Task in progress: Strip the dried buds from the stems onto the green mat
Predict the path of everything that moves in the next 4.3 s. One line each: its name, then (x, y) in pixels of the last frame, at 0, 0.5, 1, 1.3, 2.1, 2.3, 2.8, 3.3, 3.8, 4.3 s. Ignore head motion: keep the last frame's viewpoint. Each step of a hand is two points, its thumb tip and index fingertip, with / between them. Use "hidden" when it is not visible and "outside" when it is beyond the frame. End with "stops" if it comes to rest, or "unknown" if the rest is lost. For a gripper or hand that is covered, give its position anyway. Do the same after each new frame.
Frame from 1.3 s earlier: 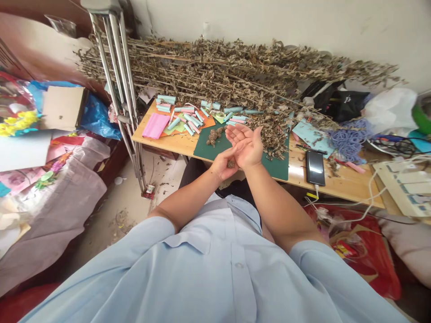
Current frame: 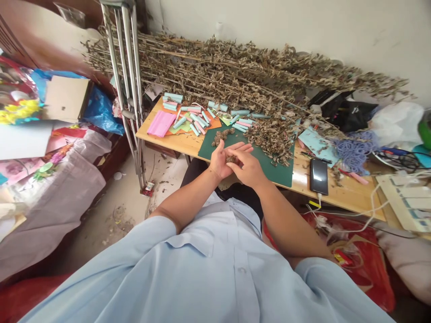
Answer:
rolled dried herb ball: (231, 160) (238, 142) (236, 144) hidden hidden hidden (224, 142) stops
left hand: (223, 139)/(243, 140) (212, 148)/(227, 148) (202, 141)/(222, 139) (217, 127)/(233, 128) (232, 116)/(245, 122) (236, 117)/(246, 127) (230, 121)/(231, 125) (227, 154)/(229, 155) (225, 157)/(228, 158) (224, 157)/(226, 159)
right hand: (230, 164)/(227, 151) (236, 141)/(238, 135) (230, 144)/(230, 138) (244, 144)/(241, 136) (234, 162)/(233, 143) (231, 163)/(230, 143) (248, 161)/(245, 147) (253, 162)/(250, 155) (248, 162)/(248, 155) (251, 160)/(251, 152)

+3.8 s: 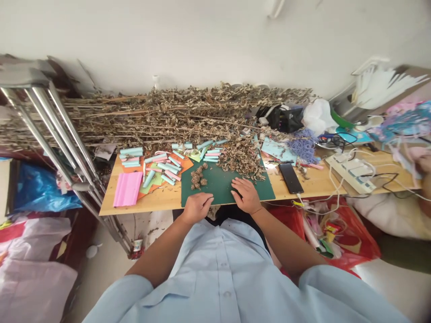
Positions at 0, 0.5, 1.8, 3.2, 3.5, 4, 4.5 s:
left hand: (211, 200)/(214, 197) (210, 199)/(212, 198) (208, 195)/(209, 194) (222, 192)/(219, 183) (236, 191)/(234, 183) (235, 190)/(234, 192) (236, 191)/(234, 191)
right hand: (234, 193)/(230, 186) (235, 190)/(232, 183) (264, 150)/(264, 152) (238, 185)/(236, 185) (235, 188)/(232, 187) (237, 184)/(235, 184) (236, 182)/(237, 186)

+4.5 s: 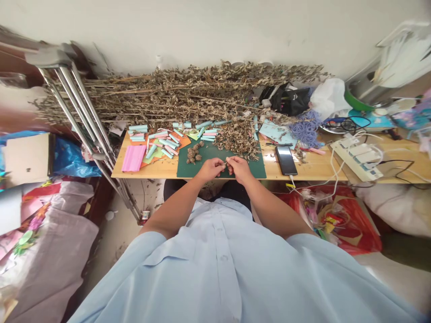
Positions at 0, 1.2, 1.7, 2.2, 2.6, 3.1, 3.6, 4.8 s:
small dried herb sprig: (225, 165) (216, 161) (217, 162) (217, 165) (217, 164) (216, 163) (214, 162) (214, 166)
left hand: (226, 166)/(225, 167) (214, 161)/(211, 166) (215, 163)/(214, 166) (217, 164)/(215, 167) (214, 163)/(211, 167) (215, 164)/(213, 167) (213, 161)/(210, 165) (213, 161)/(214, 165)
right hand: (226, 158)/(228, 163) (219, 158)/(221, 161) (220, 155)/(219, 161) (216, 160)/(220, 164) (218, 158)/(221, 160) (218, 157)/(219, 162) (217, 161)/(216, 159) (216, 163)/(216, 162)

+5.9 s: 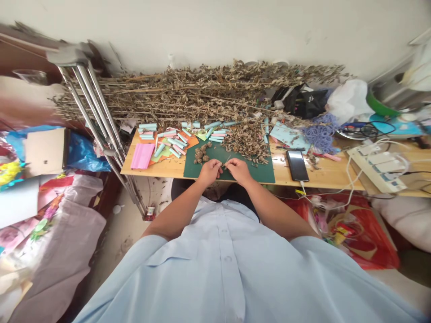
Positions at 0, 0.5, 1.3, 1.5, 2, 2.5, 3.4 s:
right hand: (226, 164)/(226, 167) (223, 168)/(223, 171) (224, 164)/(226, 164) (226, 161)/(223, 163) (231, 157)/(233, 163) (226, 183)/(224, 183) (249, 135)/(248, 135)

